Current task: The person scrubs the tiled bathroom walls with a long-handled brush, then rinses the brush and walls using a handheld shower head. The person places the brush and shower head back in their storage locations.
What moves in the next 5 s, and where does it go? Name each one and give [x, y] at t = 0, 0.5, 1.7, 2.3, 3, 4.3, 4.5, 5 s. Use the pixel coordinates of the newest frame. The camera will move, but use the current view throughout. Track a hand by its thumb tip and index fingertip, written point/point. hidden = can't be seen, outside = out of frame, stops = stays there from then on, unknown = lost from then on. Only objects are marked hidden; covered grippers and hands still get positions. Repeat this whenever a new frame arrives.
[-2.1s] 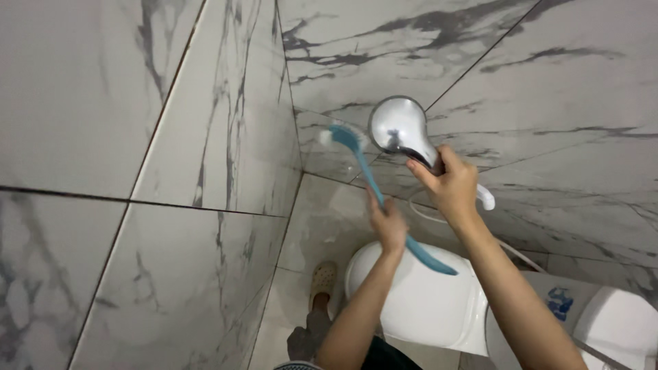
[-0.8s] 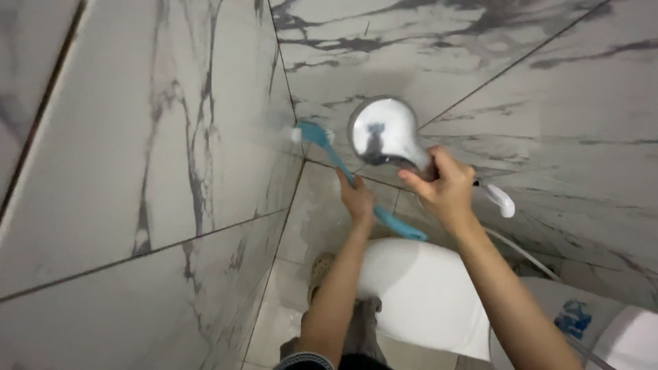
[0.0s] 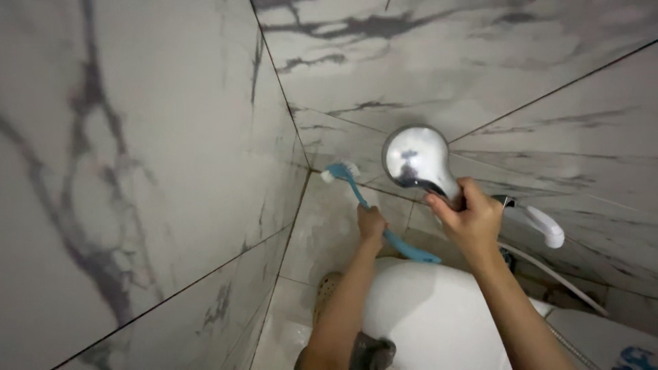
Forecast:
blue long-handled scrub brush: [365, 206] [365, 191] [364, 201] [290, 210] [312, 236] [302, 176] [274, 166] [289, 107]
chrome handheld shower head: [427, 171] [407, 157] [388, 167] [371, 152] [426, 156] outside outside outside
left hand: [372, 205]/[365, 199] [372, 191]/[369, 188] [368, 186]/[369, 190] [295, 212]/[294, 208] [316, 242]/[315, 231] [297, 191]/[299, 176] [277, 179]/[270, 156] [280, 131]/[271, 108]
right hand: [424, 195]/[450, 190] [411, 184]/[434, 183] [389, 191]/[417, 188] [367, 183]/[392, 180] [416, 186]/[444, 195] outside outside outside

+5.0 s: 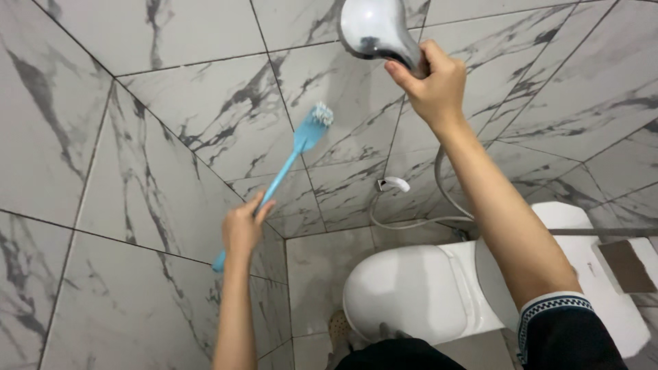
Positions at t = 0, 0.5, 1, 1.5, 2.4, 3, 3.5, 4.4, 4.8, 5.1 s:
blue long-handled scrub brush: [273, 187] [349, 153] [359, 150] [325, 133] [297, 176] [316, 211] [281, 241] stops
chrome handheld shower head: [386, 39] [450, 68] [426, 96] [430, 73] [395, 102] [437, 140] [377, 158] [372, 171] [376, 176] [368, 188]
left hand: [272, 204]/[262, 192] [350, 162]/[350, 148] [355, 161]/[357, 148] [326, 144]/[325, 130] [298, 184]/[297, 170] [318, 216]/[316, 205] [286, 242]/[280, 239] [277, 245]/[271, 238] [281, 245]/[275, 237] [282, 244]/[276, 240]
right hand: [387, 64]/[416, 66] [453, 95]/[475, 98] [430, 119]/[449, 122] [433, 98]/[453, 104] [399, 124]/[422, 122] [431, 160]/[455, 165] [377, 179]/[397, 179] [377, 188]/[392, 189] [380, 194]/[398, 196] [372, 205]/[388, 203]

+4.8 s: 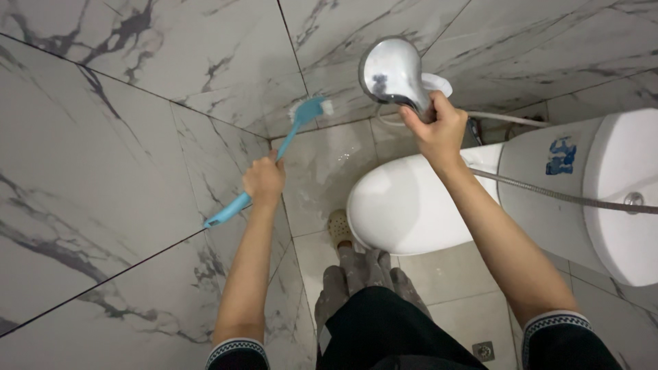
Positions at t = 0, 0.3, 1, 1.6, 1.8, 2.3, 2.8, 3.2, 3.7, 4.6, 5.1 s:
blue long-handled scrub brush: [276, 161] [277, 159] [275, 157] [278, 158] [279, 159] [309, 140] [351, 112] [362, 108] [415, 64] [448, 68] [446, 49]
chrome handheld shower head: [400, 82] [388, 99] [393, 108] [469, 74] [462, 64] [569, 15] outside outside outside outside outside
left hand: [282, 162]/[275, 153] [283, 161]/[276, 156] [281, 159]/[274, 150] [285, 159]/[278, 152] [286, 161]/[279, 154] [312, 147]/[305, 135] [353, 119]/[345, 104] [366, 115]/[358, 98] [414, 77]/[407, 57] [449, 75]/[452, 53] [445, 59]/[446, 37]
right hand: [403, 108]/[426, 111] [391, 122]/[411, 121] [394, 131]/[415, 128] [459, 99]/[485, 120] [455, 93]/[480, 113] [547, 51]/[551, 68] outside outside outside outside outside

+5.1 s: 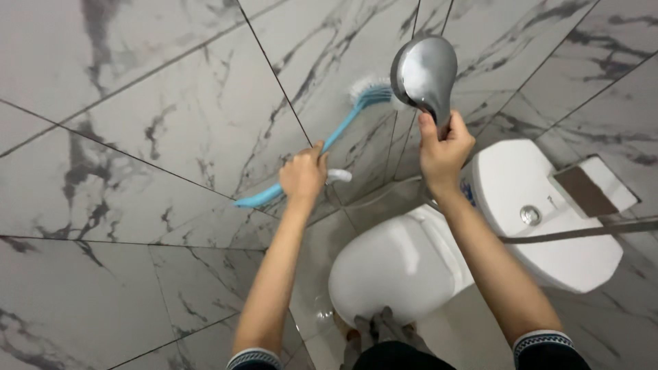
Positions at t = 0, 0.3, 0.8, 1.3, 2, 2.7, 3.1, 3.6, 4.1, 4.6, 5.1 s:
blue long-handled scrub brush: [322, 151] [303, 177] [300, 179] [300, 178] [305, 177] [303, 167] [305, 165] [319, 156] [335, 153] [338, 154] [340, 148]
chrome handheld shower head: [429, 86] [453, 99] [433, 135] [422, 141] [461, 69] [463, 53] [439, 106] [472, 104] [564, 45] [523, 35] [539, 70]
left hand: [324, 157]/[319, 144] [307, 180]/[302, 170] [305, 183]/[297, 173] [305, 180]/[297, 171] [309, 179]/[300, 172] [309, 170]/[300, 163] [310, 168]/[300, 162] [321, 163]/[311, 156] [340, 157]/[328, 149] [343, 158]/[331, 148] [342, 155]/[332, 145]
right hand: [424, 114]/[428, 125] [443, 127]/[446, 148] [427, 153]/[433, 169] [418, 156]/[429, 174] [450, 94]/[450, 110] [448, 76]/[448, 97] [429, 124]/[435, 143] [457, 125]/[459, 143] [535, 71]/[532, 89] [504, 48]/[504, 67] [524, 86]/[519, 110]

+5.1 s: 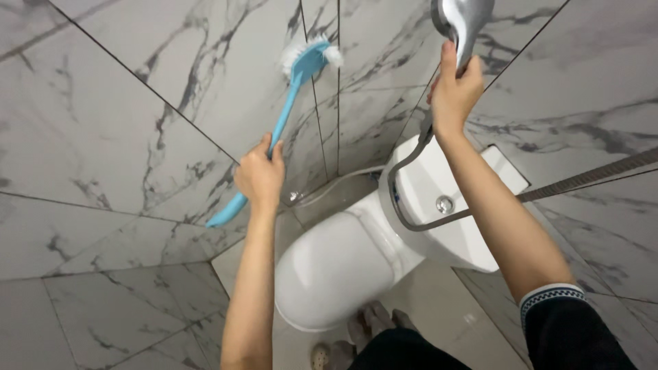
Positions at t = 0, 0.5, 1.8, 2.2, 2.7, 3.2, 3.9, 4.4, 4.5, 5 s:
blue long-handled scrub brush: [277, 136] [275, 132] [184, 345] outside outside outside [381, 331] [427, 339] [426, 342] [433, 346]
chrome handheld shower head: [463, 26] [428, 60] [243, 178] [178, 260] [194, 324] [240, 334] [408, 347] [456, 363] [456, 366] outside
left hand: [279, 143]/[268, 134] [279, 138]/[268, 129] [193, 352]/[181, 349] outside outside outside/[200, 366] [403, 365]/[399, 338] outside/[437, 359] outside/[434, 361] outside/[441, 368]
right hand: [450, 44]/[450, 71] [419, 79]/[421, 93] [250, 195]/[264, 203] [191, 281]/[207, 275] [213, 337]/[231, 323] [257, 346]/[264, 328] [407, 358]/[402, 327] outside outside outside

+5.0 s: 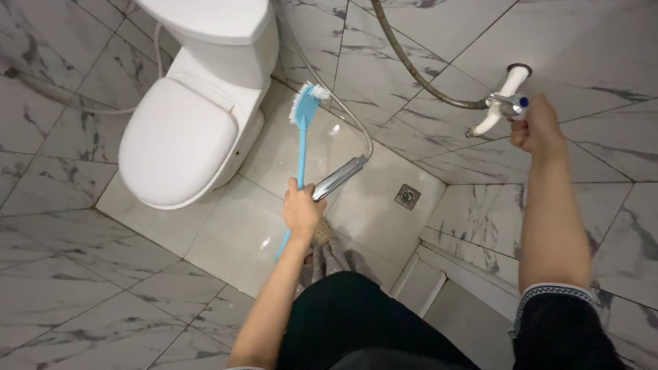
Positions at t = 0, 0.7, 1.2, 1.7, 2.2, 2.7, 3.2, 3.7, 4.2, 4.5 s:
blue long-handled scrub brush: [300, 175] [297, 183] [254, 154] [250, 112] [257, 90] [232, 153] [227, 189] [223, 217] [213, 225] [207, 239]
chrome handheld shower head: [333, 183] [326, 194] [373, 134] hidden hidden outside outside outside outside outside
white faucet knob: [522, 110] [556, 135] [556, 135] [556, 135] [556, 135] [556, 135] [556, 135] hidden hidden hidden
left hand: [320, 201]/[316, 189] [319, 214]/[313, 200] [263, 174]/[261, 148] [234, 132]/[249, 98] [259, 110]/[265, 76] [238, 150]/[239, 150] [229, 188]/[234, 182] [227, 215]/[224, 204] [217, 221]/[210, 214] [210, 232]/[202, 227]
right hand: [530, 98]/[520, 110] [350, 188]/[344, 169] [395, 140]/[403, 115] outside outside outside [291, 26]/[301, 6] [255, 6]/outside [256, 12]/outside [258, 13]/outside

